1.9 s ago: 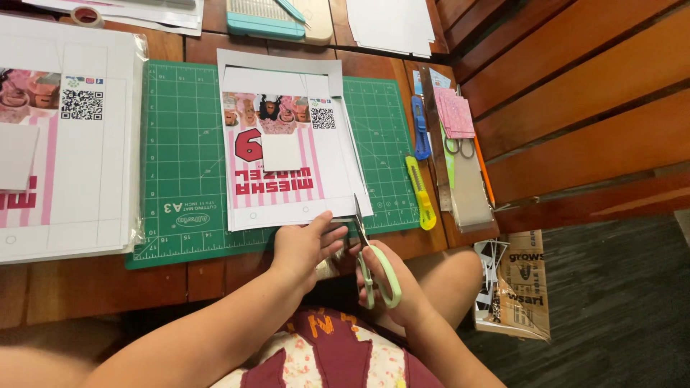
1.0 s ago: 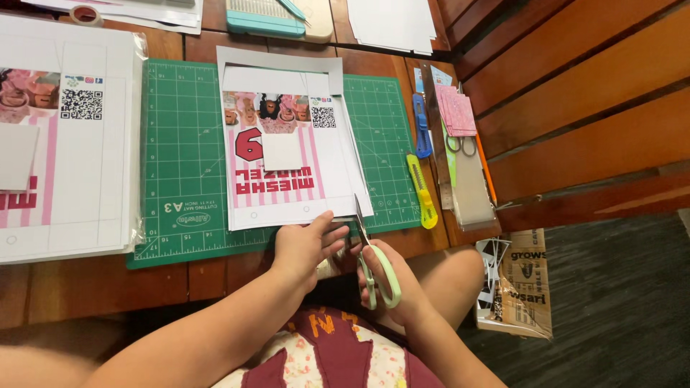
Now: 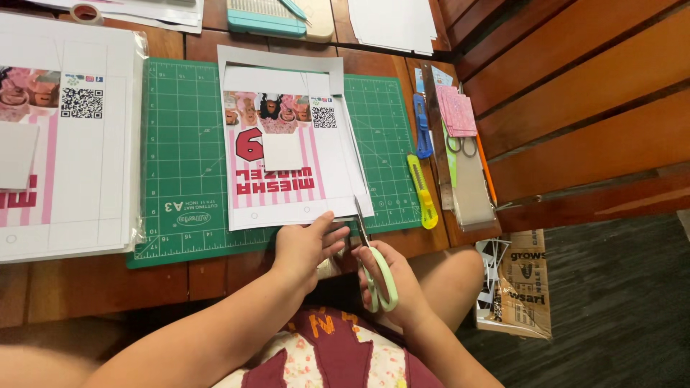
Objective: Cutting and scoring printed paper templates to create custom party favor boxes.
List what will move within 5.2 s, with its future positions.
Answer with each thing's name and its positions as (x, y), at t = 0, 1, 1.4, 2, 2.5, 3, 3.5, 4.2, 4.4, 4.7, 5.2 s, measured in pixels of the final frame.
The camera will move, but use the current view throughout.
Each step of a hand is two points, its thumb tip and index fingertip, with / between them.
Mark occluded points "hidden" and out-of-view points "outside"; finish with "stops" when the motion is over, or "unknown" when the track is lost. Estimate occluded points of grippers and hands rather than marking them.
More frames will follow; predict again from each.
light green scissors: (370, 254) (371, 254) (370, 258) (418, 212) (404, 194) stops
white paper border offcut: (336, 67) (336, 67) (337, 67) (340, 68) (341, 67) (343, 80) (346, 81) (357, 97) (360, 88) (360, 90) (369, 122)
left hand: (332, 213)/(330, 219) (331, 213)/(330, 219) (330, 213)/(332, 219) (331, 207)/(331, 216) (330, 204)/(333, 211) (335, 186)/(329, 198) (342, 188)/(331, 201) (332, 193)/(339, 202) (321, 196)/(324, 205) (305, 218)/(332, 227) (206, 191)/(235, 165)
right hand: (359, 247)/(355, 256) (356, 249)/(361, 261) (367, 249)/(355, 262) (400, 217)/(409, 193) (362, 194)/(373, 175) (344, 210)/(349, 189) (340, 214)/(348, 191) (345, 223)/(366, 192) (355, 212)/(366, 191) (371, 194)/(368, 176) (395, 194)/(401, 185)

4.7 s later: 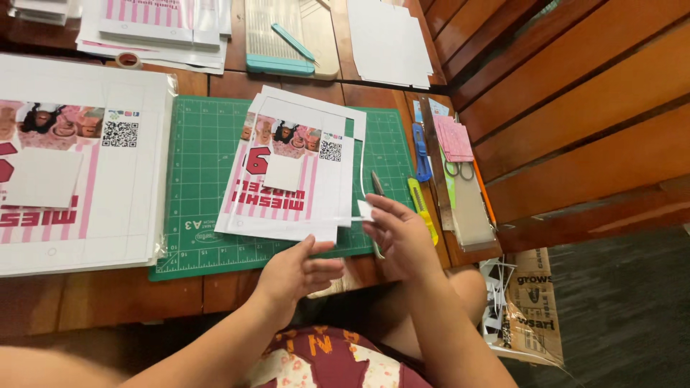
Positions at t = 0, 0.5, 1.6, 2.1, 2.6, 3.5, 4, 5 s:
light green scissors: (379, 192) (379, 192) (406, 285) (427, 272) (379, 210) (277, 153) (272, 149) (263, 146)
white paper border offcut: (360, 122) (368, 149) (380, 196) (391, 184) (546, 323) (498, 297) (507, 293) (526, 266)
yellow utility knife: (422, 209) (422, 209) (422, 209) (422, 209) (422, 209) (422, 209) (422, 209) (450, 191)
left hand: (310, 236)/(335, 246) (222, 210)/(248, 188) (382, 269)/(395, 249) (399, 278)/(383, 258) (294, 220)/(296, 231) (217, 188)/(226, 206) (214, 186)/(221, 202) (224, 191)/(233, 207)
right hand: (371, 215)/(368, 199) (392, 214)/(398, 206) (413, 206)/(412, 201) (434, 210)/(431, 203) (576, 307)/(566, 295) (493, 316)/(480, 306) (512, 311)/(502, 309) (445, 222)/(449, 206)

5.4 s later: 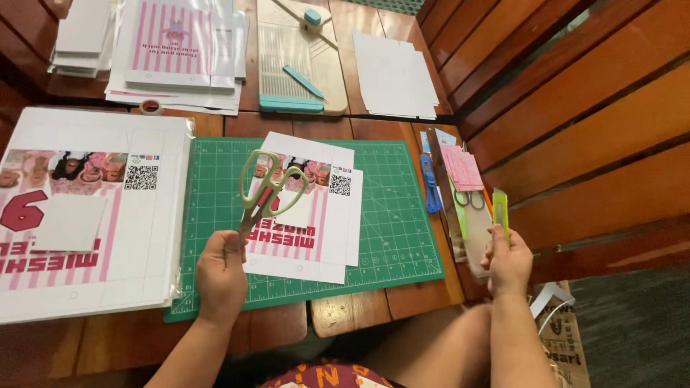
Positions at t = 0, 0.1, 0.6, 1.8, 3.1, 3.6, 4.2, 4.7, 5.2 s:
light green scissors: (262, 197) (263, 199) (268, 199) (283, 208) (285, 207) (285, 207) (286, 208) (293, 214) (290, 209)
yellow utility knife: (500, 216) (497, 220) (480, 229) (478, 242) stops
small white paper sliver: hidden hidden hidden hidden hidden (337, 156) (341, 155) (376, 140) (615, 310)
left hand: (230, 233)/(245, 248) (232, 234)/(243, 249) (236, 235)/(247, 250) (247, 239)/(253, 250) (249, 238)/(252, 251) (248, 238)/(253, 249) (249, 238)/(253, 249) (258, 239)/(254, 257) (251, 237)/(253, 247)
right hand: (497, 226)/(490, 232) (496, 230)/(492, 235) (469, 235)/(490, 240) (329, 166)/(329, 145) (337, 177)/(340, 149) (328, 148)/(343, 146) (335, 145)/(341, 152) (380, 130)/(381, 132) (635, 318)/(641, 321)

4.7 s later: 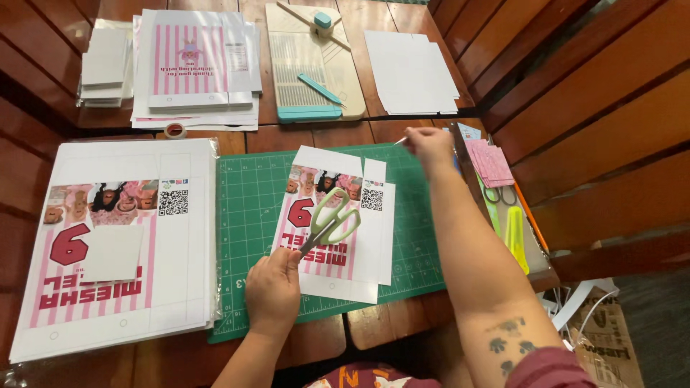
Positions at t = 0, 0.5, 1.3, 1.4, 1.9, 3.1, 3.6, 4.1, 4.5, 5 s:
light green scissors: (326, 226) (322, 221) (353, 244) (376, 272) (409, 292) (451, 237) (435, 222) (439, 231) (441, 224) (444, 225)
pink printed box template: (335, 224) (335, 224) (335, 224) (335, 224) (335, 224) (341, 222) (341, 219) (341, 218) (342, 216) (348, 210)
small white paper sliver: (401, 141) (677, 306) hidden hidden hidden hidden hidden hidden hidden hidden
left hand: (294, 254)/(290, 271) (287, 253)/(289, 262) (322, 264)/(313, 283) (343, 281)/(326, 297) (283, 258)/(261, 253) (303, 261)/(276, 259) (313, 263)/(283, 257) (307, 268)/(282, 269) (309, 261)/(290, 263) (322, 245)/(316, 236)
right hand: (404, 131)/(406, 132) outside (543, 276)/(555, 261) (430, 285)/(412, 267) (399, 288)/(398, 268) (452, 230)/(437, 230) (430, 212)/(427, 216) (436, 222)/(424, 232) (441, 216)/(426, 227) (449, 214)/(429, 227)

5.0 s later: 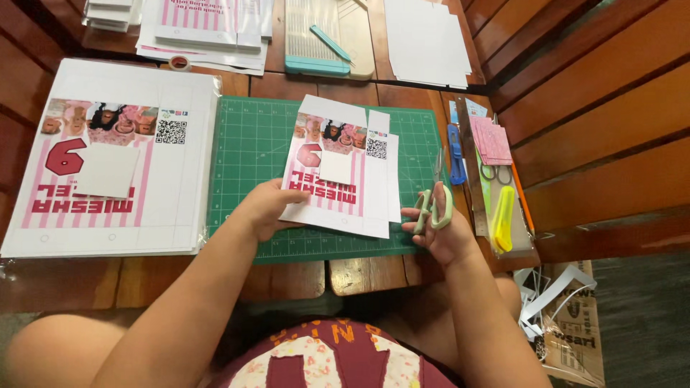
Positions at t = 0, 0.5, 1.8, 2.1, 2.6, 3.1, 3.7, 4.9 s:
light green scissors: (436, 196) (434, 197) (372, 257) stops
pink printed box template: (342, 168) (348, 169) (321, 123) stops
left hand: (311, 197)/(308, 189) (320, 205)/(308, 181) (303, 186)/(286, 160) (303, 185)/(287, 161) (303, 187)/(288, 160) (303, 188)/(286, 160) (303, 189)/(285, 160) (306, 193)/(289, 166)
right hand: (441, 185)/(420, 198) (438, 186)/(420, 197) (361, 251)/(353, 256) stops

